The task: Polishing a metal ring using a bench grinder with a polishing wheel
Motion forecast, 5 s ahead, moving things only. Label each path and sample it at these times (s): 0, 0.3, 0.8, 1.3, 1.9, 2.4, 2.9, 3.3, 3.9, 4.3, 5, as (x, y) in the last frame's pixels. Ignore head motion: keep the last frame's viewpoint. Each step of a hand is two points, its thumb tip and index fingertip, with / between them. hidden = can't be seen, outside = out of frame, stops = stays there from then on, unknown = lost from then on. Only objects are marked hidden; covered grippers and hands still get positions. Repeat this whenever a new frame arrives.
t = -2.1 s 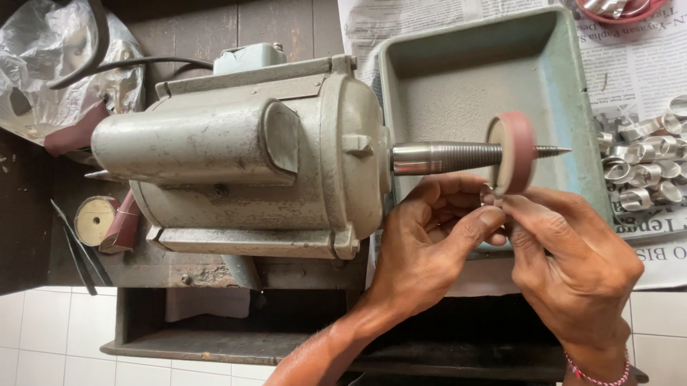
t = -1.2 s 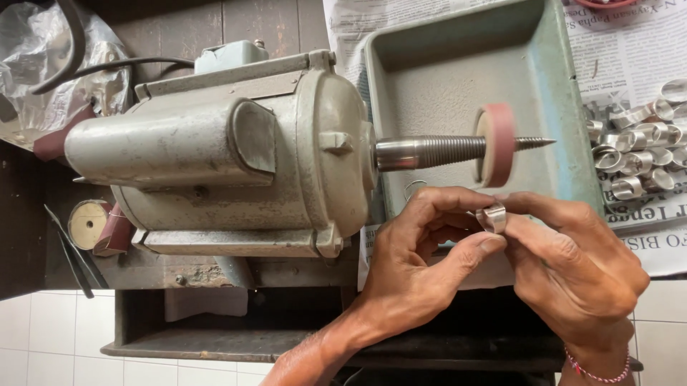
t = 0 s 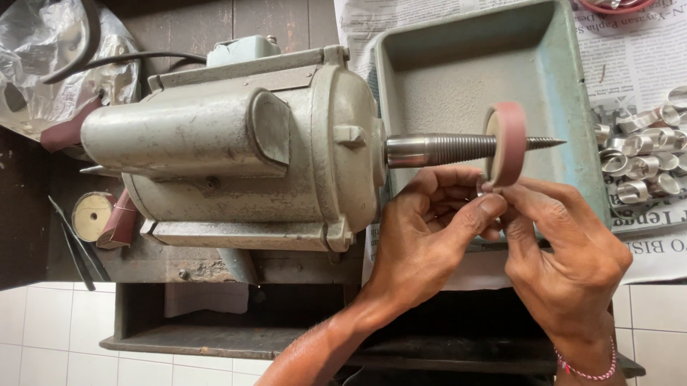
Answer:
wide silver ring: (486, 188) (484, 185) (484, 191) (482, 183) (480, 179) (484, 189) (483, 183) (482, 181) (484, 187) (482, 183) (494, 202)
left hand: (499, 201)/(487, 184) (497, 196)/(485, 187) (490, 204)/(488, 177) (493, 195)/(489, 180) (491, 189)/(487, 185) (486, 201)/(485, 173) (488, 196)/(486, 179) (484, 192)/(484, 179) (491, 199)/(485, 180) (490, 193)/(485, 179) (496, 221)/(489, 192)
right hand: (520, 197)/(502, 190) (517, 196)/(497, 188) (506, 197)/(498, 191) (513, 194)/(500, 190) (506, 190)/(498, 187) (513, 197)/(495, 192) (512, 191)/(503, 189) (514, 194)/(503, 189) (511, 192)/(499, 193) (508, 191)/(502, 189) (510, 204)/(499, 204)

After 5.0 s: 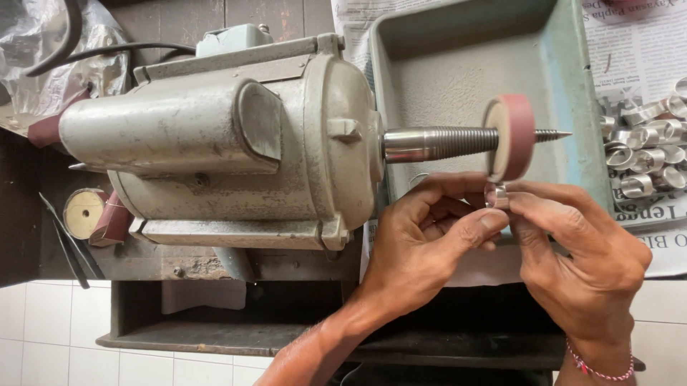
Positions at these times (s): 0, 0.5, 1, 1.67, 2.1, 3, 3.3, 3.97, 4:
wide silver ring: (497, 197) (492, 189) (489, 182) (491, 188) (487, 180) (495, 188) (491, 181) (499, 203) (499, 202)
left hand: (499, 217)/(492, 187) (500, 203)/(491, 183) (492, 193)/(485, 181) (489, 202)/(489, 177) (489, 194)/(487, 176) (496, 201)/(491, 175) (494, 192)/(489, 172) (501, 228)/(487, 190) (502, 226)/(489, 189)
right hand: (514, 200)/(502, 200) (512, 193)/(509, 192) (512, 191)/(511, 187) (515, 192)/(501, 192) (513, 186)/(502, 187) (523, 191)/(511, 187) (516, 189)/(509, 185) (521, 211)/(513, 208) (522, 210)/(513, 207)

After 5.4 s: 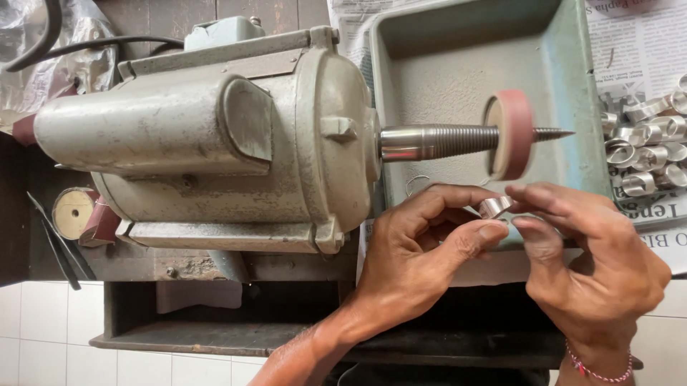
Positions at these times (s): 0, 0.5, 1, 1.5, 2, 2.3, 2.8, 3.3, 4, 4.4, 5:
wide silver ring: (495, 207) (497, 202) (490, 190) (492, 187) (488, 183) (495, 192) (490, 188) (490, 186) (493, 201) (501, 207) (478, 186)
left hand: (499, 230)/(494, 207) (494, 211)/(500, 184) (480, 183)/(498, 178) (481, 176)/(499, 187) (478, 171)/(490, 193) (486, 185)/(500, 190) (478, 177)/(494, 182) (479, 173)/(494, 194) (480, 209)/(485, 186) (489, 224)/(489, 193) (465, 200)/(464, 178)
right hand: (526, 209)/(529, 195) (512, 203)/(524, 201) (502, 192)/(507, 198) (505, 188)/(509, 188) (496, 180)/(505, 183) (504, 194)/(511, 194) (502, 190)/(499, 192) (499, 185)/(506, 188) (513, 201)/(519, 198) (514, 209)/(529, 204) (502, 196)/(495, 191)

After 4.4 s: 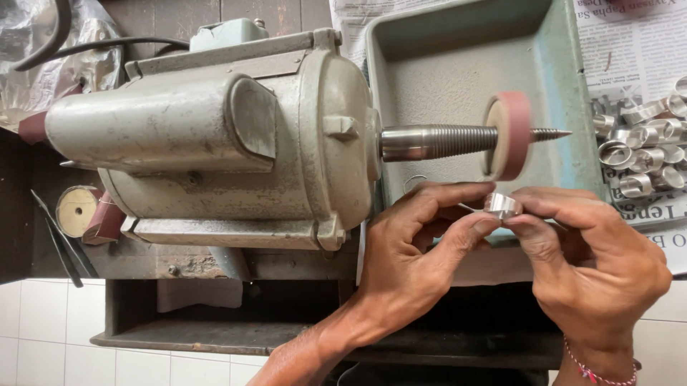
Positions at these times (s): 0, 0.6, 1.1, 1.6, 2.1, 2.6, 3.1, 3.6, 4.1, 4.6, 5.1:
wide silver ring: (501, 206) (479, 184) (479, 178) (478, 176) (478, 173) (481, 184) (483, 182) (482, 179) (481, 177) (488, 188) (486, 183)
left hand: (490, 221)/(490, 192) (466, 197)/(465, 177) (467, 189)/(468, 170) (467, 186)/(465, 169) (469, 182)/(466, 165) (464, 196)/(465, 175) (463, 194)/(468, 173) (466, 191)/(468, 171) (469, 187)/(469, 173) (469, 200)/(470, 181) (471, 192)/(471, 176)
right hand: (514, 208)/(528, 203) (502, 195)/(496, 190) (501, 193)/(495, 188) (500, 191)/(494, 191) (498, 187)/(495, 189) (498, 193)/(498, 192) (501, 194)/(500, 191) (505, 190)/(500, 192) (504, 189)/(499, 188) (502, 201)/(505, 190) (506, 196)/(509, 187)

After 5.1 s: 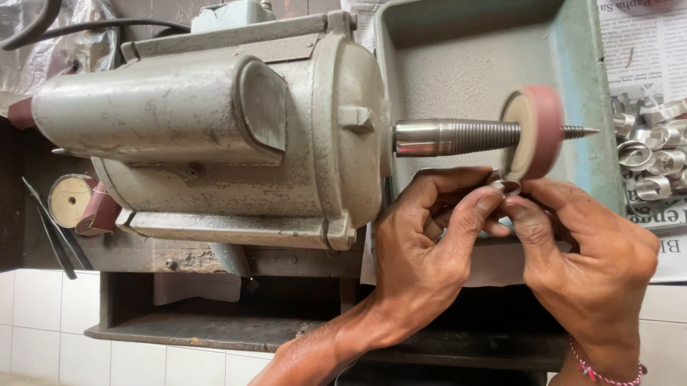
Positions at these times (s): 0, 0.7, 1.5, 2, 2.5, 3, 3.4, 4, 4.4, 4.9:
wide silver ring: (503, 182) (497, 177) (502, 212) (499, 198) (499, 181) (496, 176) (495, 172) (502, 193) (507, 206) (507, 211)
left hand: (490, 192)/(488, 175) (487, 187)/(488, 171) (483, 221)/(489, 195) (485, 212)/(486, 191) (490, 195)/(488, 173) (492, 187)/(488, 172) (495, 182)/(495, 174) (489, 206)/(489, 189) (496, 219)/(495, 192) (502, 227)/(505, 192)
right hand: (522, 196)/(524, 187) (515, 193)/(520, 185) (519, 221)/(517, 213) (522, 204)/(507, 195) (523, 194)/(515, 188) (520, 193)/(517, 183) (521, 189)/(515, 186) (521, 201)/(509, 189) (528, 207)/(522, 196) (530, 198)/(525, 194)

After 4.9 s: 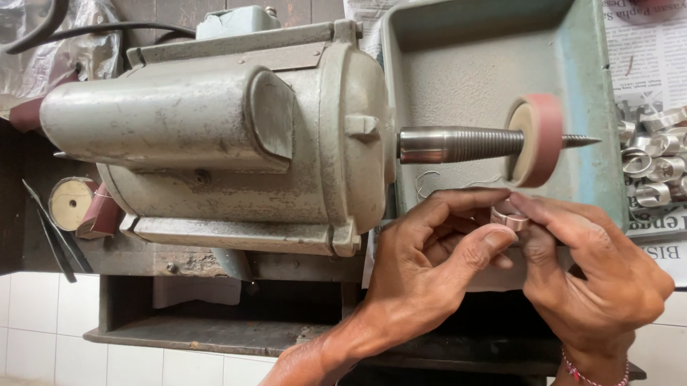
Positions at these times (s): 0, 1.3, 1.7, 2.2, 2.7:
wide silver ring: (509, 218) (506, 188) (502, 183) (500, 208) (495, 210)
left hand: (504, 234)/(507, 199) (495, 203)/(491, 184) (493, 193)/(491, 184) (487, 223)/(493, 204) (497, 229)/(493, 190)
right hand: (532, 205)/(526, 201) (529, 194)/(524, 191) (524, 191)/(517, 192) (518, 213)/(515, 205) (528, 223)/(520, 211)

